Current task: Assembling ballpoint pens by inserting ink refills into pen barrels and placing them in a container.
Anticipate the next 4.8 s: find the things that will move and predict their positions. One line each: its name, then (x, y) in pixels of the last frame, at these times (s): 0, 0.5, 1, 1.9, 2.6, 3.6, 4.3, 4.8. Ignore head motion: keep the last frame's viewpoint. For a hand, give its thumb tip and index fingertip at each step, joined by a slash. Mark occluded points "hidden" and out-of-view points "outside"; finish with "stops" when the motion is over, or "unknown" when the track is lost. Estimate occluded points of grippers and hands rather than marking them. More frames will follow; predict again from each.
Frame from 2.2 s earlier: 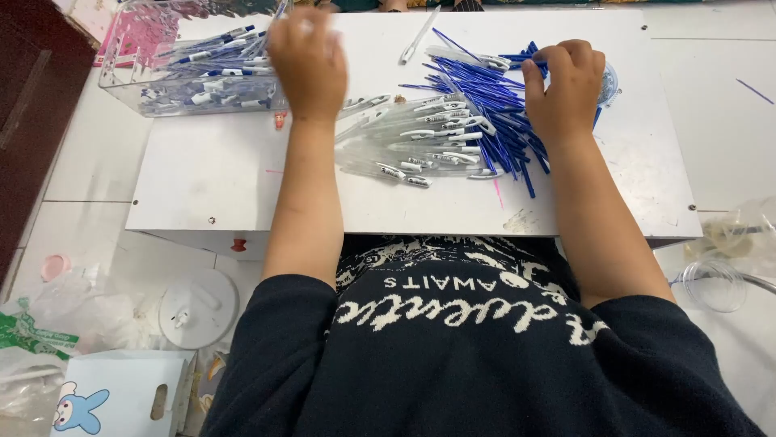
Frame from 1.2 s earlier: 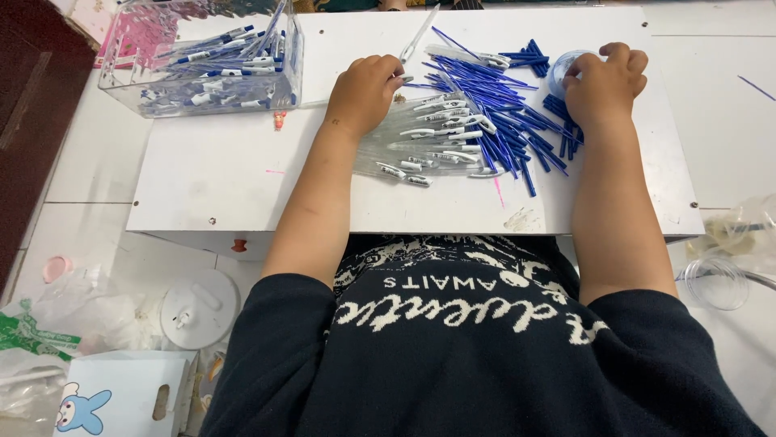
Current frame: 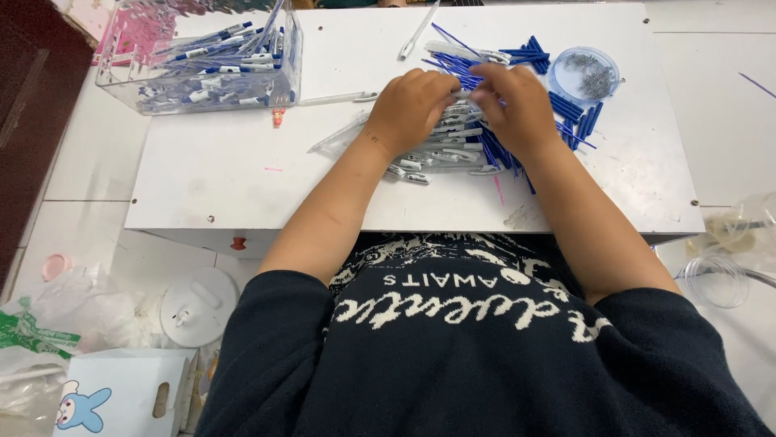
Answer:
clear pen barrel with white clip: (444, 97) (419, 70) (418, 68) (413, 60) (416, 66) (431, 75) (438, 83) (415, 54)
thin blue ink refill: hidden (494, 75) (473, 65) (451, 44) hidden hidden hidden hidden
dark blue pen plunger: hidden hidden hidden hidden hidden (487, 66) (477, 81) (443, 58)
left hand: (451, 99)/(455, 93) (426, 72)/(426, 69) (425, 71)/(426, 66) (422, 62)/(422, 57) (419, 72)/(427, 52) (434, 77)/(445, 59) (441, 86)/(451, 72) (429, 54)/(433, 49)
right hand: (474, 90)/(470, 71) (511, 88)/(510, 88) (514, 66)/(507, 68) (540, 48)/(545, 34) (544, 71)/(546, 52) (506, 72)/(497, 67) (495, 77)/(489, 75) (492, 73)/(487, 77)

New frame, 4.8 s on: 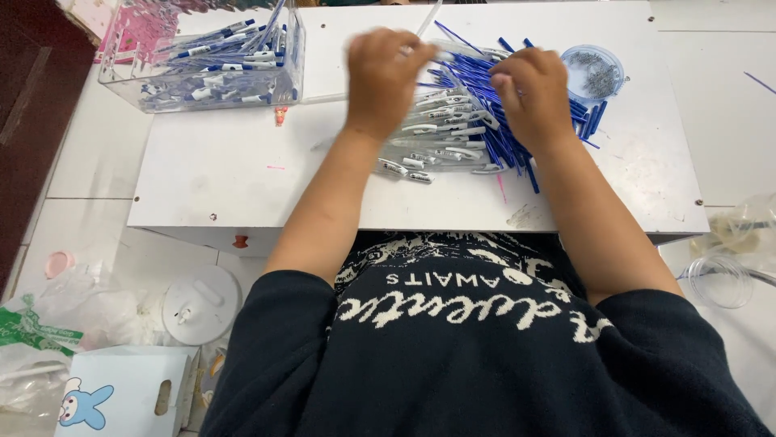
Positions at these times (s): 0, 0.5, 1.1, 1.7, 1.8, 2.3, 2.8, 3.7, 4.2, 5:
clear pen barrel with white clip: (330, 97) (330, 97) (383, 72) (392, 67) (392, 67) (402, 62) (440, 83) (413, 60) (420, 64) (431, 77)
thin blue ink refill: hidden hidden hidden hidden hidden hidden hidden (495, 84) (475, 60) (468, 76)
left hand: (432, 52)/(436, 47) (347, 38)/(349, 15) (383, 71)/(385, 72) (393, 69)/(400, 63) (394, 69)/(400, 64) (405, 64)/(412, 55) (441, 87)/(456, 69) (411, 64)/(419, 49) (419, 70)/(429, 57) (427, 81)/(440, 70)
right hand: (496, 71)/(490, 75) (522, 59)/(528, 62) (580, 68)/(585, 58) (585, 55)/(582, 59) (586, 50)/(586, 56) (583, 39)/(583, 41) (489, 80)/(484, 73) (507, 91)/(508, 92) (511, 64)/(504, 65) (499, 69)/(494, 71)

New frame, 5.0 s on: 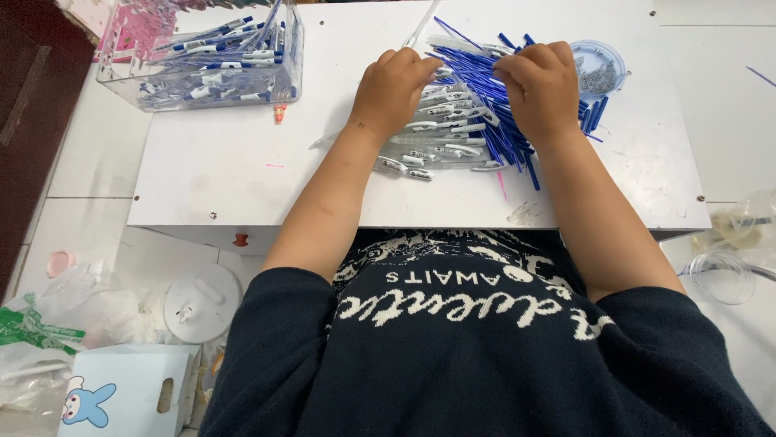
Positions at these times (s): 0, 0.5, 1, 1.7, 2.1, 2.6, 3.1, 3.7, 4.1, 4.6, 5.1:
clear pen barrel with white clip: (429, 74) (418, 60) (421, 67) (434, 74) (438, 77) (443, 80) (371, 2) hidden hidden hidden hidden
clear pen barrel with white clip: hidden hidden hidden hidden hidden hidden hidden hidden (370, 96) (415, 54) (408, 61)
dark blue pen plunger: hidden hidden (541, 74) (473, 71) (472, 77) (473, 77) hidden hidden hidden hidden hidden
left hand: (427, 77)/(440, 66) (416, 65)/(423, 54) (418, 74)/(427, 62) (430, 81)/(444, 66) (433, 82)/(446, 68) (441, 84)/(452, 71) (380, 2)/(379, 5) (354, 41)/(349, 26) (360, 100)/(358, 111) (403, 63)/(421, 50) (394, 66)/(409, 52)
right hand: (499, 65)/(494, 67) (560, 52)/(552, 50) (542, 76)/(540, 70) (496, 72)/(488, 68) (492, 75)/(485, 72) (488, 76)/(482, 72) (518, 53)/(518, 41) (568, 49)/(567, 55) (587, 56)/(587, 60) (571, 70)/(574, 70) (572, 67)/(571, 63)

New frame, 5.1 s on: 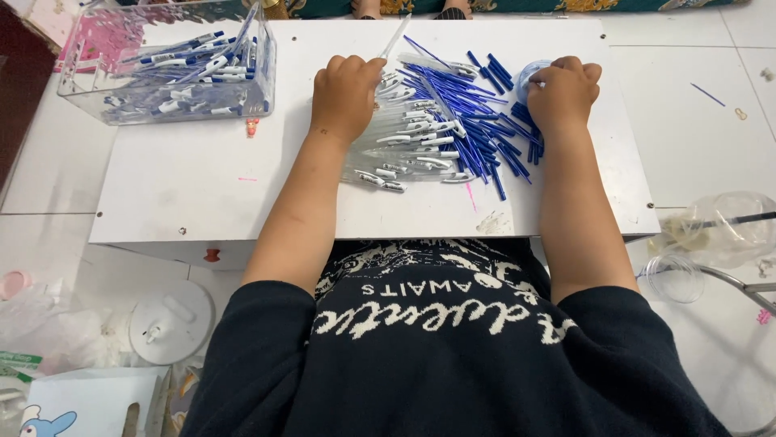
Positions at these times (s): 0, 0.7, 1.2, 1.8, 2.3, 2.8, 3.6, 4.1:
clear pen barrel with white clip: (381, 75) (388, 73) (388, 70) (409, 86) (424, 91) (421, 88) (414, 87) (407, 83)
thin blue ink refill: hidden hidden hidden hidden hidden hidden (463, 101) (459, 77)
left hand: (368, 80)/(382, 67) (380, 81)/(394, 67) (373, 82)/(393, 65) (416, 95)/(425, 79) (425, 103)/(441, 81) (410, 94)/(439, 78) (421, 103)/(428, 81) (399, 94)/(423, 76)
right hand: (534, 84)/(533, 80) (551, 67)/(545, 69) (557, 66)/(547, 74) (471, 82)/(466, 80) (445, 98)/(441, 90) (461, 95)/(468, 90) (471, 106)/(473, 106) (494, 77)/(490, 80)

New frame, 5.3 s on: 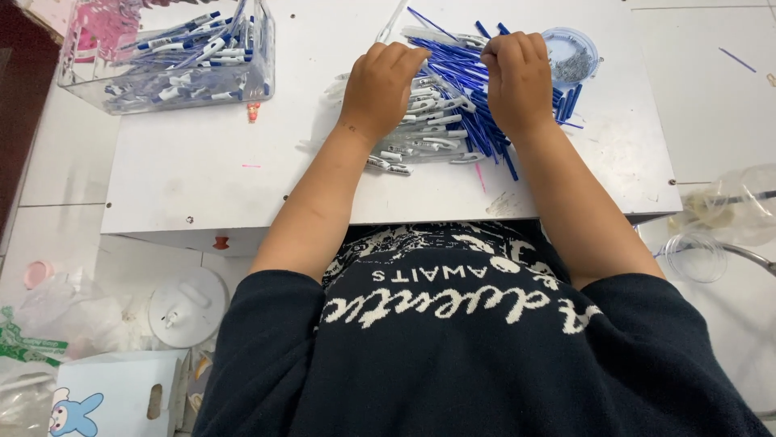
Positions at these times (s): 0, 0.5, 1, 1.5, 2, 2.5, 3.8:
clear pen barrel with white clip: (415, 61) (426, 75) (388, 38) (395, 42) (415, 58) (418, 61) (432, 72)
thin blue ink refill: (458, 52) (450, 67) hidden hidden hidden hidden hidden
dark blue pen plunger: hidden hidden hidden (505, 31) (456, 50) (452, 57) (457, 70)
left hand: (400, 74)/(427, 53) (415, 81)/(439, 68) (387, 43)/(395, 24) (395, 55)/(405, 24) (415, 66)/(425, 50) (420, 68)/(427, 51) (434, 77)/(441, 66)
right hand: (494, 51)/(488, 58) (460, 69)/(460, 58) (515, 52)/(517, 50) (517, 32)/(513, 34) (473, 53)/(466, 51) (472, 57)/(466, 56) (473, 54)/(458, 45)

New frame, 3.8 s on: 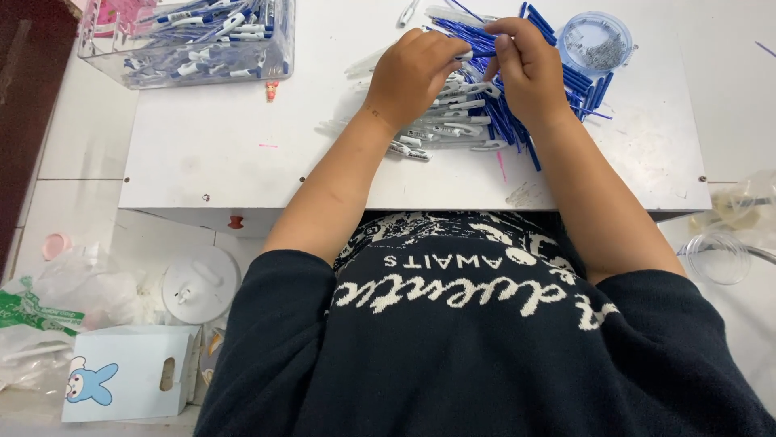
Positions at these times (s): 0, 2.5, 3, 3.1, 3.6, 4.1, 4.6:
clear pen barrel with white clip: hidden hidden hidden (388, 23) (392, 50) (411, 18) (425, 19)
left hand: (458, 62)/(467, 49) (351, 105)/(355, 85) (385, 38)/(372, 25) (377, 25)/(371, 12) (374, 57)/(374, 51) (387, 25)/(397, 25) (398, 33)/(408, 30)

